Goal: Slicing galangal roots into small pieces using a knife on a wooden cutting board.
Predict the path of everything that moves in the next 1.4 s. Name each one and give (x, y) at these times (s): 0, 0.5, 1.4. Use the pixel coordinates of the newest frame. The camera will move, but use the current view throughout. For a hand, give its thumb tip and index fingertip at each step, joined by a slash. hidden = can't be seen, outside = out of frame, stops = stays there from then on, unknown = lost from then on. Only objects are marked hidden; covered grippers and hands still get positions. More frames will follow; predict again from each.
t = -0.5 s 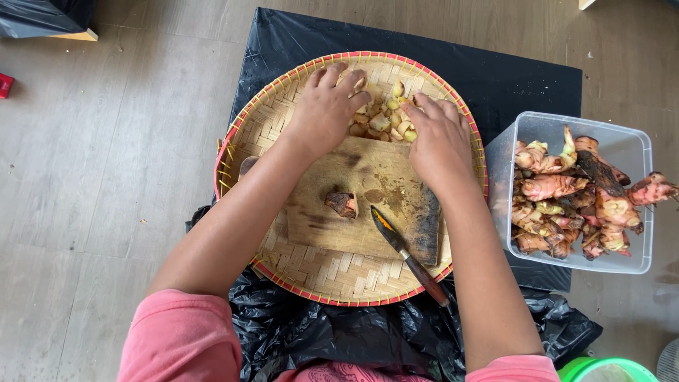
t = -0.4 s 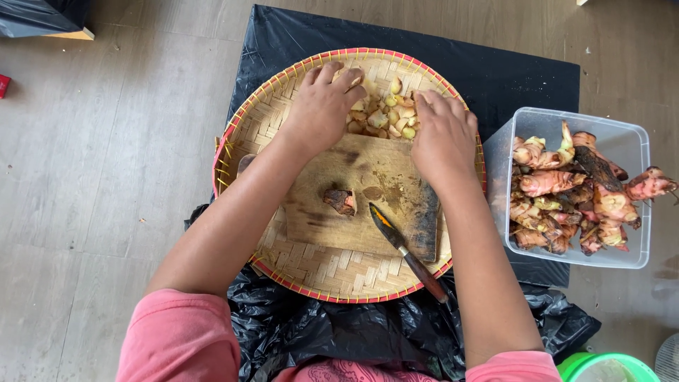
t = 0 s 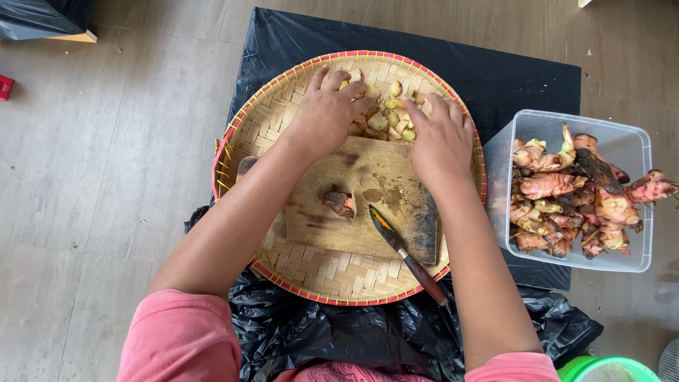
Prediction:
left hand: (340, 114)/(371, 101) (355, 118)/(364, 113) (364, 105)/(368, 97)
right hand: (426, 145)/(405, 101) (426, 143)/(403, 105) (433, 144)/(414, 115)

